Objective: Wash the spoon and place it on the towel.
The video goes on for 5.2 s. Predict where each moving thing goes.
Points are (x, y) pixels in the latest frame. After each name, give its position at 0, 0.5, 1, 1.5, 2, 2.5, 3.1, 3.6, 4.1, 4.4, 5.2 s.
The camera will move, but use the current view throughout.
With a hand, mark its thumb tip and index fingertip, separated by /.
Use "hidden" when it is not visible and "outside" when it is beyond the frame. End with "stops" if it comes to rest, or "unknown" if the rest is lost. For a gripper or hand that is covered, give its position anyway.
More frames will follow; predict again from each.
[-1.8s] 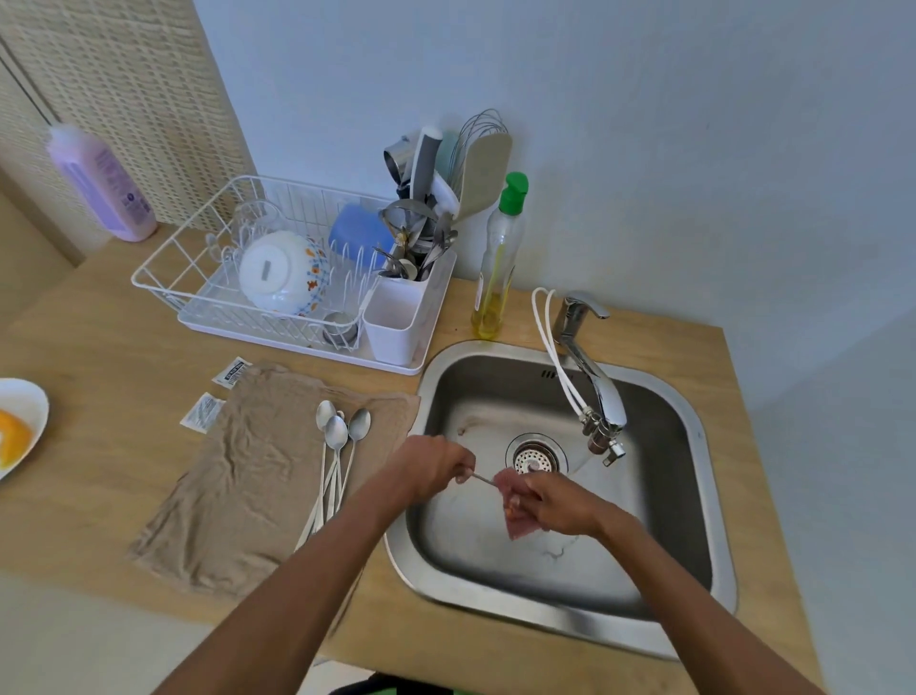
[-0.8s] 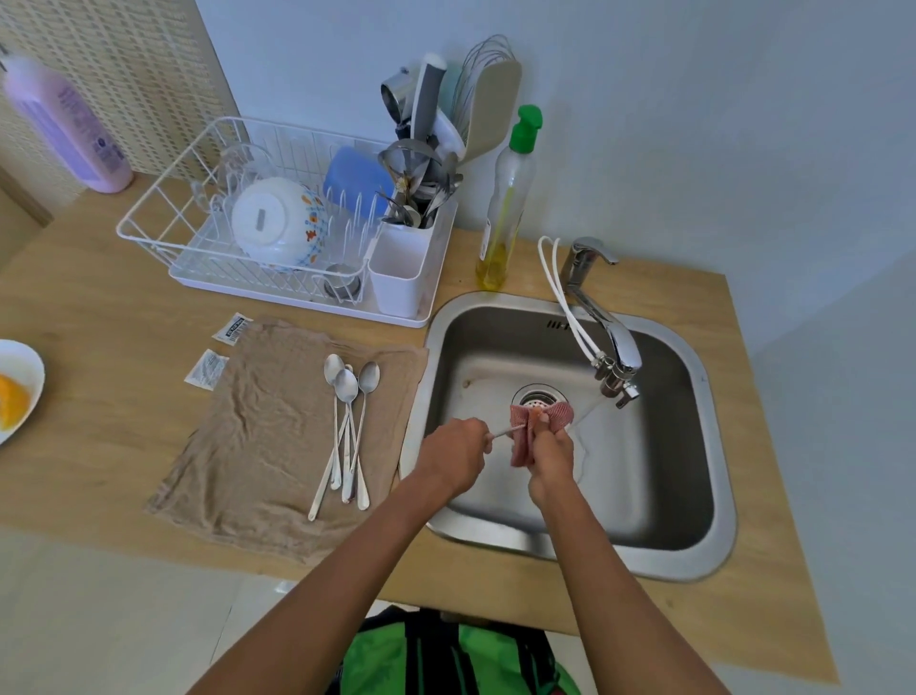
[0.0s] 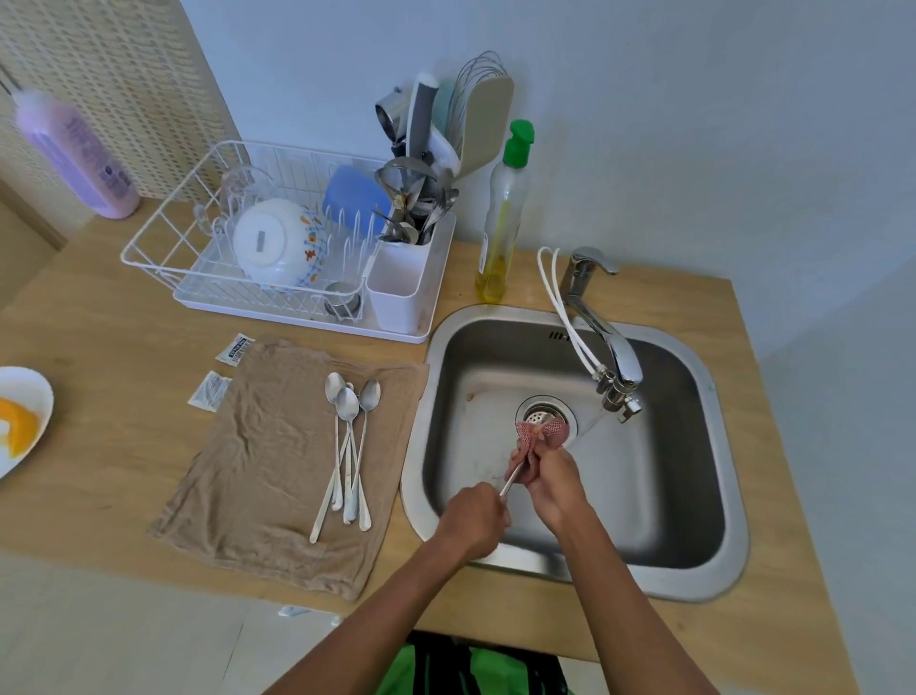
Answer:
pink scouring cloth: (540, 438) (555, 422) (569, 444) (577, 442) (576, 436) (635, 469) (631, 488) (623, 493) (622, 498) (603, 478) (622, 410)
long spoon with small bowl: (511, 479) (541, 464) (574, 475) (539, 372) (520, 437) (591, 429) (584, 434) (567, 471) (566, 456) (546, 446) (535, 455)
left hand: (497, 511)/(501, 524) (528, 489)/(524, 507) (565, 400)/(564, 405) (543, 379)/(557, 386) (518, 430)/(536, 429) (588, 417)/(603, 422) (584, 440)/(602, 441) (558, 475)/(585, 477) (553, 459)/(554, 455) (532, 455)/(534, 450) (536, 455)/(546, 456)
right hand: (534, 436)/(517, 433) (550, 420)/(535, 423) (566, 438)/(551, 450) (578, 440)/(565, 448) (578, 413)/(577, 427) (645, 436)/(627, 464) (652, 452)/(627, 467) (644, 459)/(619, 474) (642, 463)/(617, 480) (608, 434)/(596, 458) (617, 402)/(615, 436)

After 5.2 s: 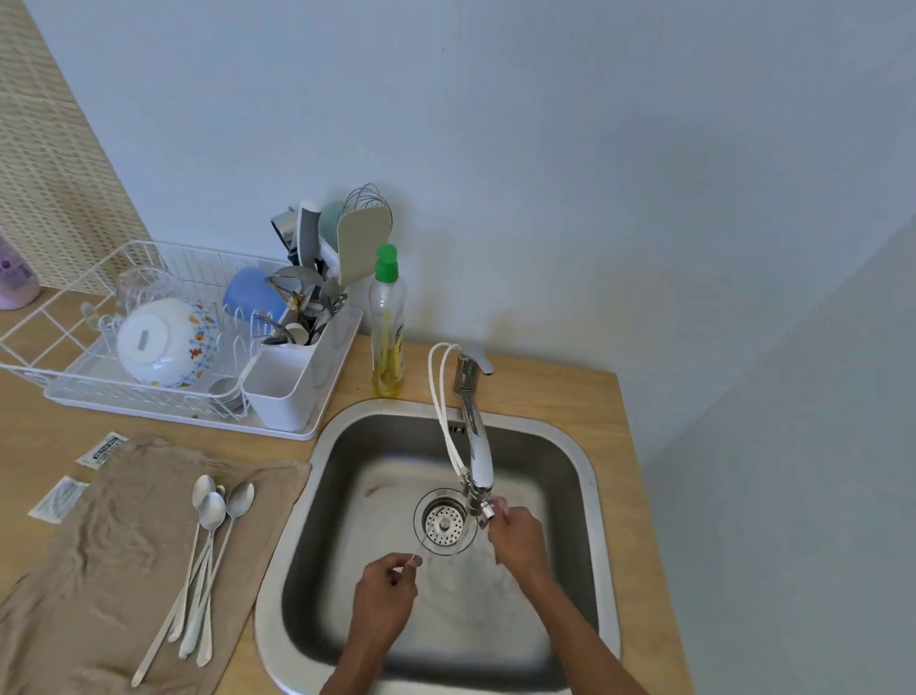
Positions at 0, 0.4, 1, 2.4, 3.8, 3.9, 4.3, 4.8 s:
pink scouring cloth: (497, 510) (539, 497) (554, 438) (503, 522) (564, 443) stops
long spoon with small bowl: (411, 562) (454, 536) (460, 526) (427, 563) (460, 552) (460, 551) (453, 572) (451, 574)
left hand: (412, 562)/(422, 563) (457, 534)/(469, 542) (464, 525)/(478, 537) (421, 572)/(435, 601) (452, 565)/(474, 573) (451, 572)/(473, 587) (445, 589)/(467, 615) (434, 599)/(460, 618)
right hand: (494, 501)/(491, 538) (531, 469)/(534, 489) (550, 453)/(567, 419) (501, 525)/(516, 522) (480, 505)/(463, 510) (469, 515)/(452, 514) (452, 523)/(441, 510) (465, 518)/(449, 511)

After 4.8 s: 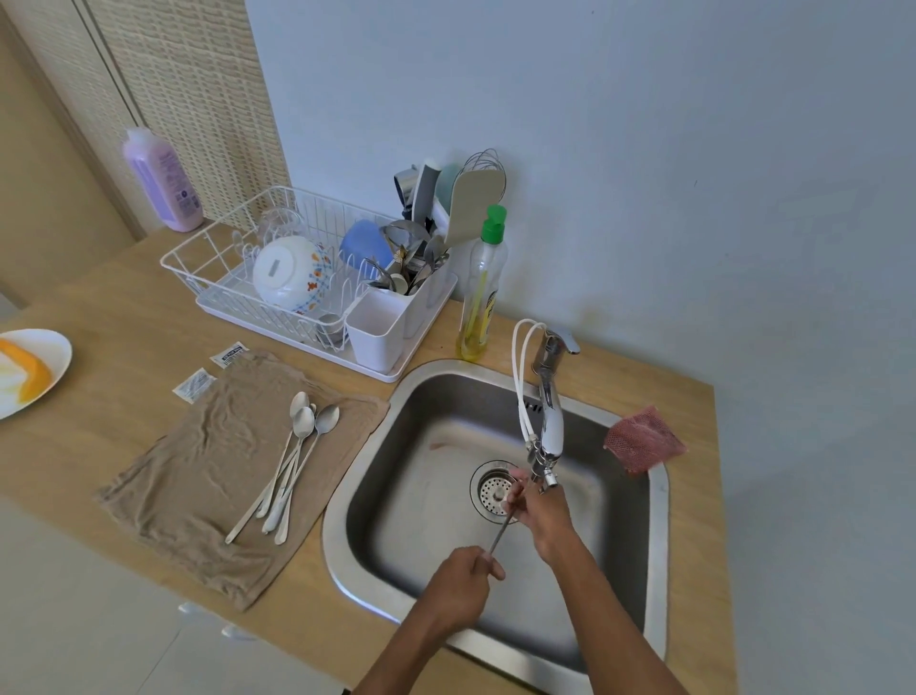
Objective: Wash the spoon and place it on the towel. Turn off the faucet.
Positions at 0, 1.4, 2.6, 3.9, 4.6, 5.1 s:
long spoon with small bowl: (499, 536) (299, 463) (313, 474) stops
left hand: (480, 550)/(502, 575) (279, 474)/(278, 484) (529, 494)/(529, 504) (553, 433)/(558, 400) (483, 467)/(489, 447) (452, 526)/(454, 494)
right hand: (522, 489)/(508, 478) (509, 484)/(495, 476) (582, 461)/(571, 465) (575, 356)/(571, 368) (567, 473)/(564, 473) (548, 531)/(545, 517)

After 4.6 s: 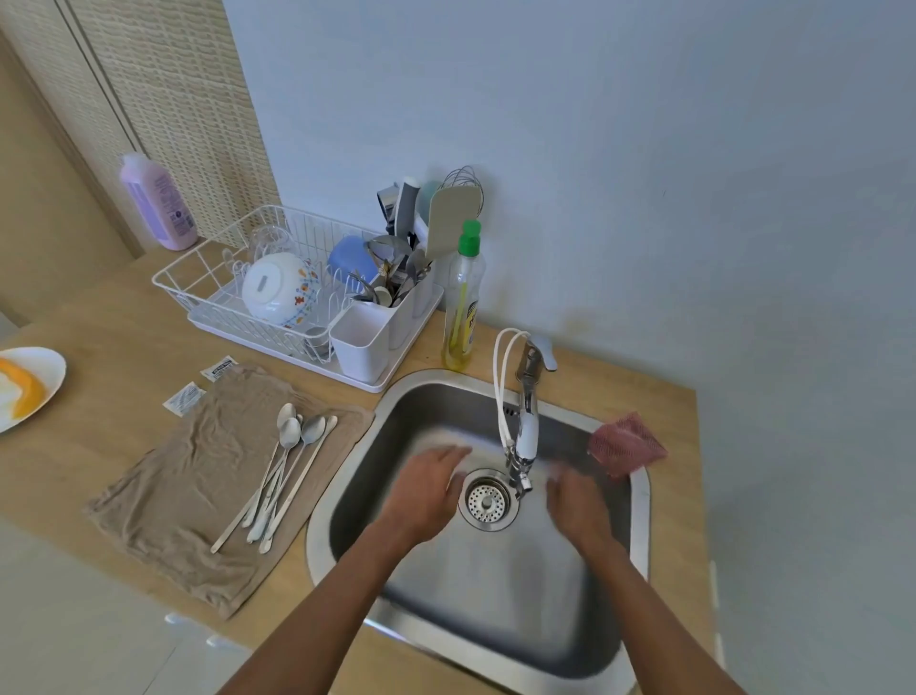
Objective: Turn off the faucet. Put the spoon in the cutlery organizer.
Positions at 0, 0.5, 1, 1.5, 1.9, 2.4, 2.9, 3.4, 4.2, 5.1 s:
long spoon with small bowl: (298, 483) (298, 483) (298, 483) (298, 483) (299, 488) (302, 448) (288, 404) (288, 396) stops
long metal spoon: (273, 479) (273, 479) (273, 479) (273, 479) (276, 485) (264, 452) (217, 390) (211, 385) (219, 386) (221, 384)
left hand: (462, 475)/(469, 455) (434, 534)/(437, 503) (311, 436)/(317, 434) (263, 435)/(256, 440) (282, 432)/(286, 421) (266, 396)/(262, 396) (223, 348)/(234, 341) (214, 357)/(226, 346) (217, 365)/(226, 350) (218, 363)/(231, 349)
right hand: (548, 480)/(546, 480) (530, 538)/(529, 524) (421, 475)/(411, 474) (326, 437)/(317, 441) (327, 425)/(325, 421) (335, 395)/(331, 393) (297, 376)/(297, 371) (305, 378)/(301, 374) stops

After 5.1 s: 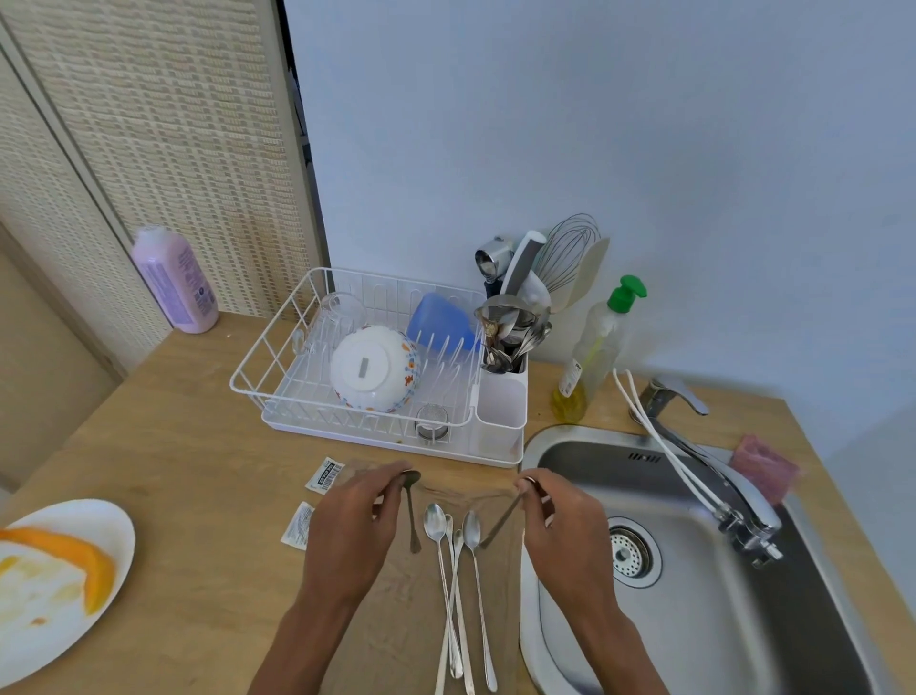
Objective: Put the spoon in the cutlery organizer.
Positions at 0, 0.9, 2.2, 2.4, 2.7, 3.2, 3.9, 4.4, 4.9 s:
long spoon with small bowl: (505, 516) (539, 391) (513, 425) stops
long metal spoon: (411, 512) (410, 508) (405, 505) (412, 471) (419, 402) (485, 375) (481, 420) stops
left hand: (399, 487)/(412, 467) (398, 481)/(411, 461) (396, 469)/(407, 462) (385, 441)/(399, 431) (376, 376)/(389, 359) (449, 362)/(459, 347) (455, 405)/(464, 400) (441, 517)/(442, 514) (460, 532)/(457, 533)
right hand: (524, 483)/(513, 485) (573, 369)/(563, 370) (534, 455)/(551, 436) (506, 516)/(500, 499) (483, 542)/(482, 535) (481, 546)/(467, 503) (481, 545)/(461, 504) (497, 544)/(482, 528) (505, 521)/(504, 518)

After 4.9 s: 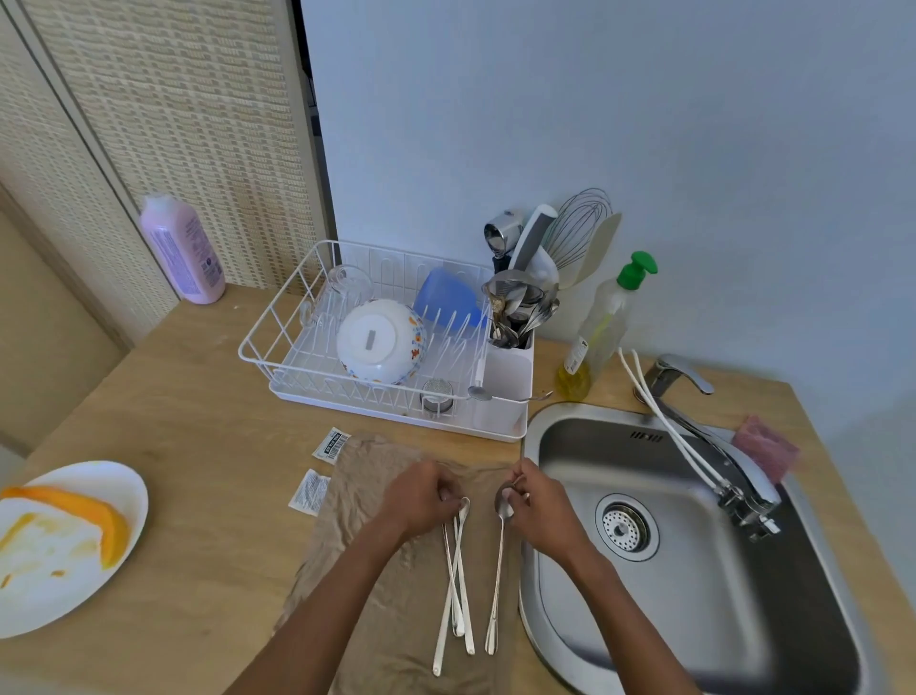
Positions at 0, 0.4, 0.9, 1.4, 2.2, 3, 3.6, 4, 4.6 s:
long metal spoon: (498, 569) (499, 517) (489, 503) (497, 489) (496, 486) (553, 358) (519, 367) stops
long slim metal utensil: (451, 585) (458, 538) (452, 515) (444, 502) (436, 486) (436, 480) (435, 477) (436, 474) (419, 412)
left hand: (464, 502)/(460, 503) (465, 461)/(468, 459) (449, 453)/(461, 441) (444, 457)/(456, 444) (432, 453)/(446, 444) (431, 453)/(447, 438) (428, 450)/(443, 436) (432, 441)/(441, 435) (398, 370)/(403, 358)
right hand: (507, 492)/(507, 490) (515, 454)/(500, 448) (508, 462)/(495, 454) (514, 459)/(499, 448) (507, 457)/(502, 453) (597, 338)/(590, 339) (529, 346)/(534, 344) (554, 349)/(553, 339) (483, 530)/(480, 510)

